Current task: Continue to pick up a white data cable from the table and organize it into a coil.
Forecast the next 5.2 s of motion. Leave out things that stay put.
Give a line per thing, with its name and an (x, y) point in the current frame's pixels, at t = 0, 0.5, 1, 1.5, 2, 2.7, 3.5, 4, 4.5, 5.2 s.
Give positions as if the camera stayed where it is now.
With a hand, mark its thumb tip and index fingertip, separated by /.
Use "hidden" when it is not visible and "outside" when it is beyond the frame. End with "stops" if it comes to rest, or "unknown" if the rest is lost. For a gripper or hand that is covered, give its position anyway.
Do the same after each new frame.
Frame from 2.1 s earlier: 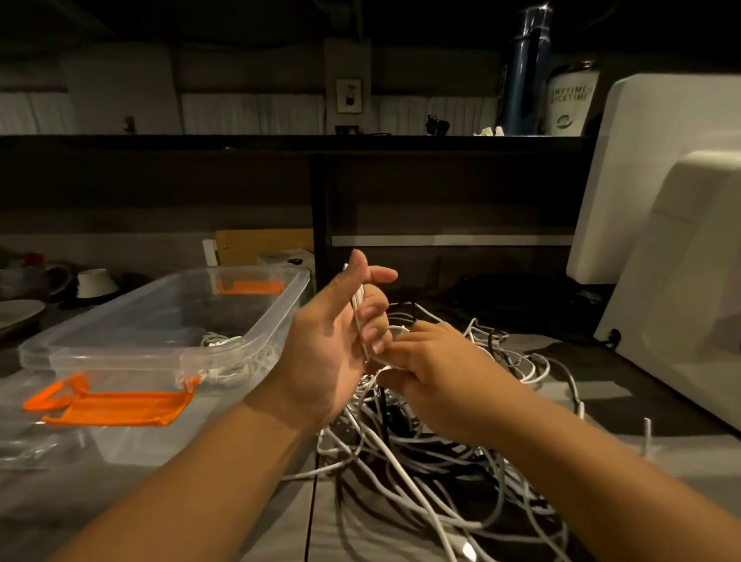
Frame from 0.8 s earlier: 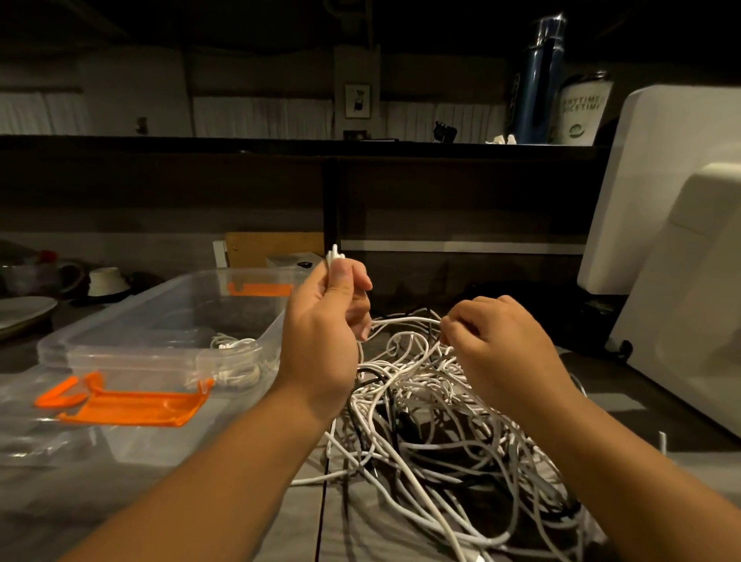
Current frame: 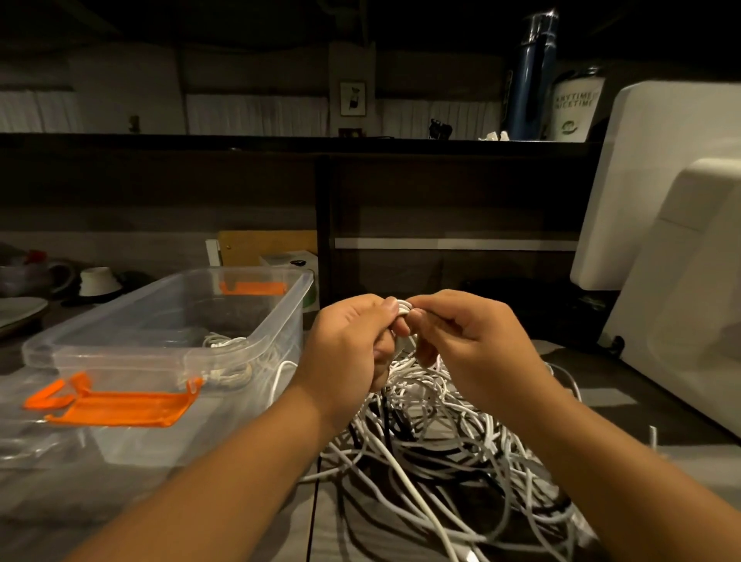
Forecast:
white data cable: (401, 315) (398, 339) (404, 303) (388, 310) (427, 320) (389, 316) (429, 344) (441, 347) (390, 303) (439, 343)
left hand: (389, 301)/(398, 335) (395, 302)/(379, 312) (385, 289)/(399, 282) (355, 285)/(354, 300) (393, 286)/(383, 306) (362, 298)/(367, 314) (430, 372)/(425, 342) (420, 362)/(421, 347) (384, 310)/(382, 303) (423, 355)/(422, 339)
right hand: (411, 315)/(395, 326) (404, 324)/(402, 347) (438, 293)/(422, 311) (413, 307)/(401, 332) (413, 317)/(404, 331) (399, 328)/(398, 337) (434, 287)/(429, 310) (429, 306)/(429, 320) (399, 337)/(411, 357) (432, 322)/(421, 331)

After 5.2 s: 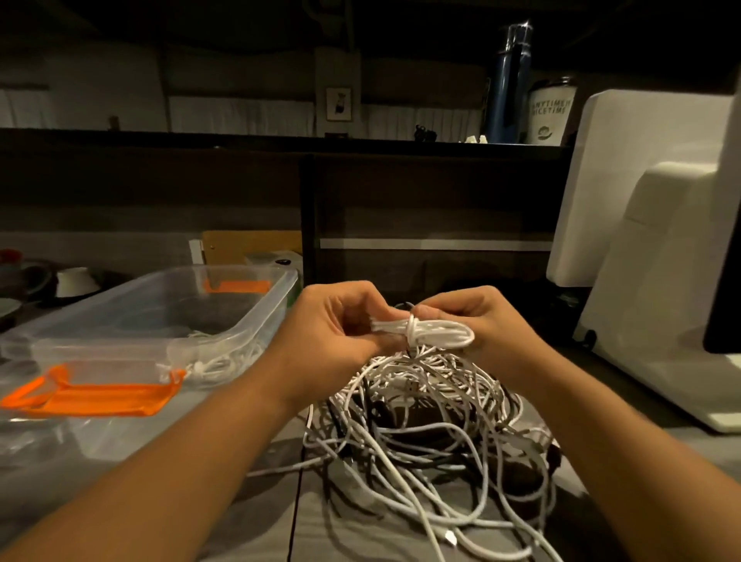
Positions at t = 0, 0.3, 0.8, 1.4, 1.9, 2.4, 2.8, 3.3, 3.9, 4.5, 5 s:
white data cable: (419, 333) (377, 301) (401, 331) (412, 315) (378, 304) (381, 322) (396, 329) (387, 298) (374, 302) (387, 305) (383, 293)
left hand: (403, 345)/(402, 329) (371, 306)/(363, 304) (390, 336)/(393, 333) (400, 323)/(389, 317) (371, 305)/(364, 305) (381, 322)/(379, 317) (414, 350)/(386, 328) (392, 306)/(393, 288) (381, 312)/(381, 297) (396, 311)/(387, 305) (394, 302)/(381, 297)
right hand: (412, 313)/(402, 322) (389, 331)/(386, 354) (409, 306)/(409, 311) (406, 319)/(396, 327) (387, 319)/(386, 335) (397, 308)/(398, 313) (388, 307)/(401, 312) (413, 309)/(403, 313) (392, 313)/(388, 311) (400, 294)/(405, 286) (401, 288)/(399, 290)

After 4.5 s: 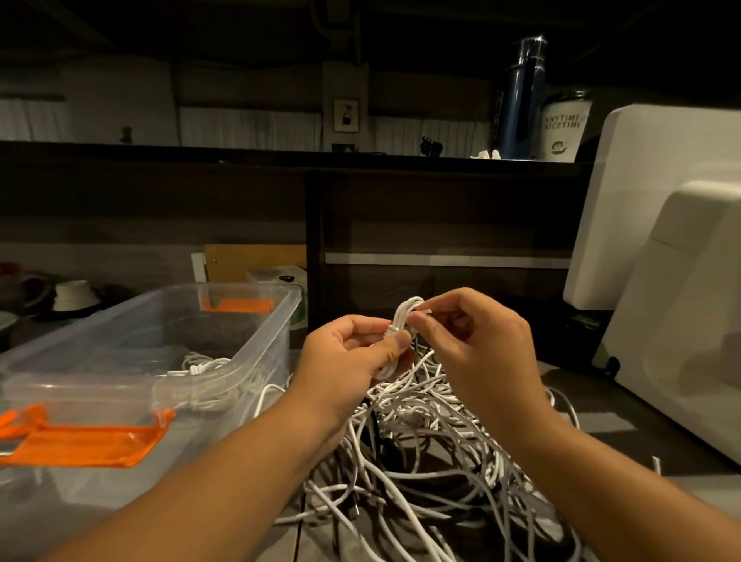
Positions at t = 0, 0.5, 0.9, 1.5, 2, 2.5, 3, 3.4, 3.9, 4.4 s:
white data cable: (396, 334) (392, 321) (400, 325) (408, 336) (406, 342) (405, 338) (414, 329) (411, 338) (404, 335) (412, 273)
left hand: (406, 342)/(395, 332) (404, 331)/(389, 323) (406, 337)/(405, 316) (418, 350)/(424, 310) (391, 327)/(408, 333) (380, 315)/(397, 325) (408, 345)/(396, 321) (399, 352)/(393, 320) (393, 340)/(372, 328) (388, 285)/(374, 268)
right hand: (410, 322)/(416, 314) (411, 315)/(409, 318) (405, 319)/(410, 320) (412, 329)/(406, 329) (415, 328)/(408, 321) (424, 326)/(413, 319) (421, 323)/(415, 319) (412, 341)/(416, 339) (426, 317)/(423, 322) (450, 261)/(442, 267)

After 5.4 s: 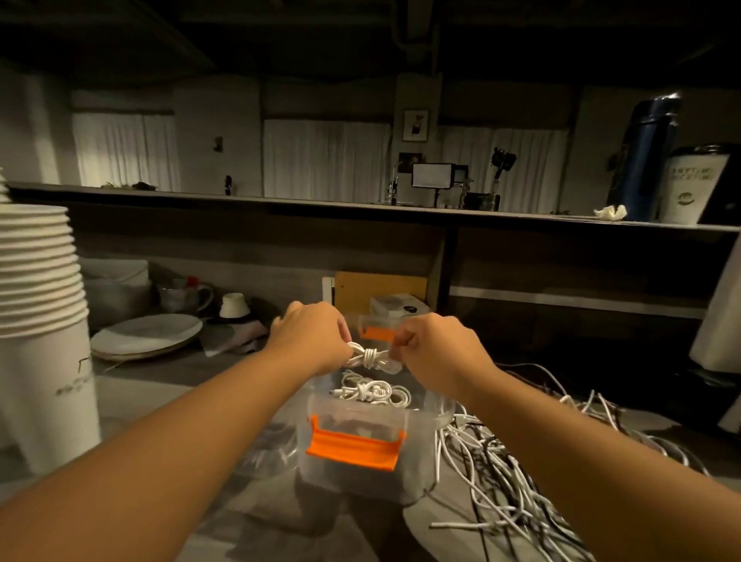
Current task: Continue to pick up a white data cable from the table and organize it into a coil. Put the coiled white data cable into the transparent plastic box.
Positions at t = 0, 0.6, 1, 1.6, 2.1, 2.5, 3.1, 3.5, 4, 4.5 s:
white data cable: (372, 358) (357, 441) stops
white data cable: hidden hidden hidden (556, 537) (561, 461) (563, 376) (584, 371) (601, 425) (590, 444) (602, 413)
left hand: (354, 341)/(352, 345) (406, 341)/(411, 337) (532, 376)/(536, 381) (528, 414)/(551, 427) (534, 402)/(546, 399) (527, 373)/(533, 397) (522, 372)/(524, 382) (619, 432)/(593, 422) (522, 377)/(536, 394) (520, 363)/(537, 394)
right hand: (393, 347)/(390, 352) (432, 333)/(420, 342) (542, 353)/(537, 363) (556, 432)/(544, 434) (570, 378)/(565, 386) (602, 357)/(587, 360) (584, 375)/(588, 399) (593, 365)/(559, 365) (562, 407)/(559, 429) (606, 413)/(583, 406)

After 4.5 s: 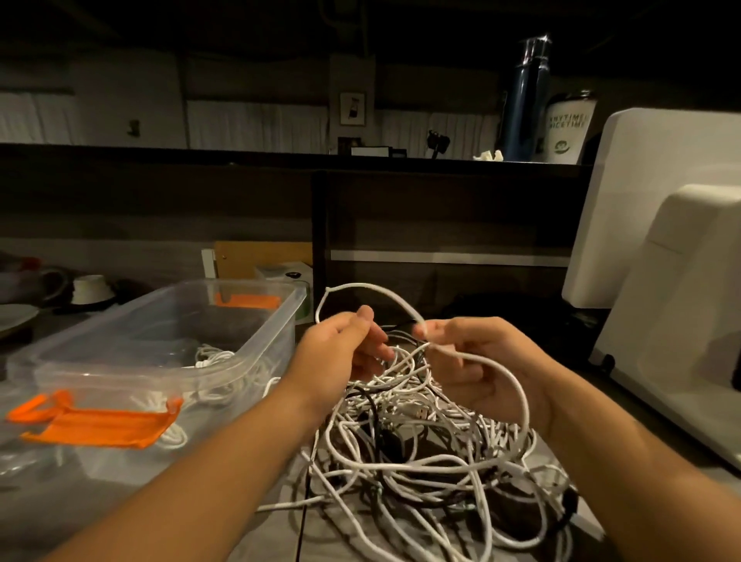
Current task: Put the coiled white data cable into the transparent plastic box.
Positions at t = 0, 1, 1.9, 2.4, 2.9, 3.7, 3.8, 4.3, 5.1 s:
white data cable: (434, 348) (431, 307) (463, 270) (473, 254) (467, 299) (391, 321) (391, 321) (412, 332) (354, 305)
left hand: (365, 308)/(384, 340) (408, 319)/(413, 337) (360, 286)/(398, 308) (360, 285)/(393, 319) (368, 314)/(381, 344) (396, 302)/(402, 323) (414, 321)/(399, 326) (443, 342)/(429, 367) (394, 315)/(395, 282)
right hand: (429, 345)/(419, 345) (346, 409)/(340, 406) (390, 335)/(377, 345) (393, 336)/(384, 331) (411, 324)/(405, 318) (359, 381)/(354, 380) (368, 370)/(380, 377) (422, 319)/(421, 318) (342, 389)/(337, 386)

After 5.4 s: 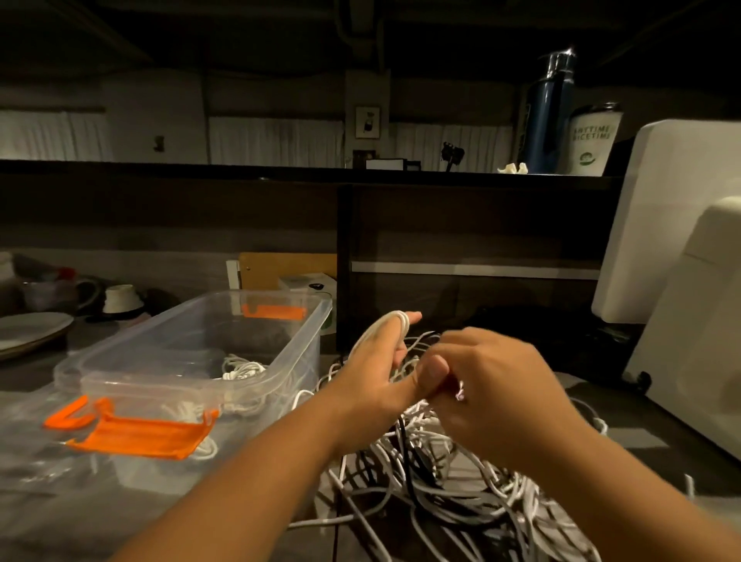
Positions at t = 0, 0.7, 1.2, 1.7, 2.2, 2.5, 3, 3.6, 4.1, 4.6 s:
white data cable: (389, 327) (432, 339) (377, 318) (418, 350) (440, 350) (408, 331) (399, 319) (393, 334) (422, 358) (423, 332)
left hand: (453, 362)/(427, 311) (476, 377)/(475, 360) (429, 326)/(418, 293) (483, 393)/(459, 363) (483, 359)/(496, 368) (421, 294)/(469, 312) (462, 341)/(435, 307) (485, 391)/(438, 341) (463, 364)/(435, 386) (428, 322)/(449, 368)
right hand: (428, 383)/(422, 390) (439, 352)/(421, 344) (382, 402)/(373, 397) (434, 357)/(442, 349) (457, 325)/(444, 325) (410, 372)/(397, 391) (398, 415)/(378, 407) (418, 411)/(394, 395) (433, 359)/(438, 346) (439, 339)/(419, 346)

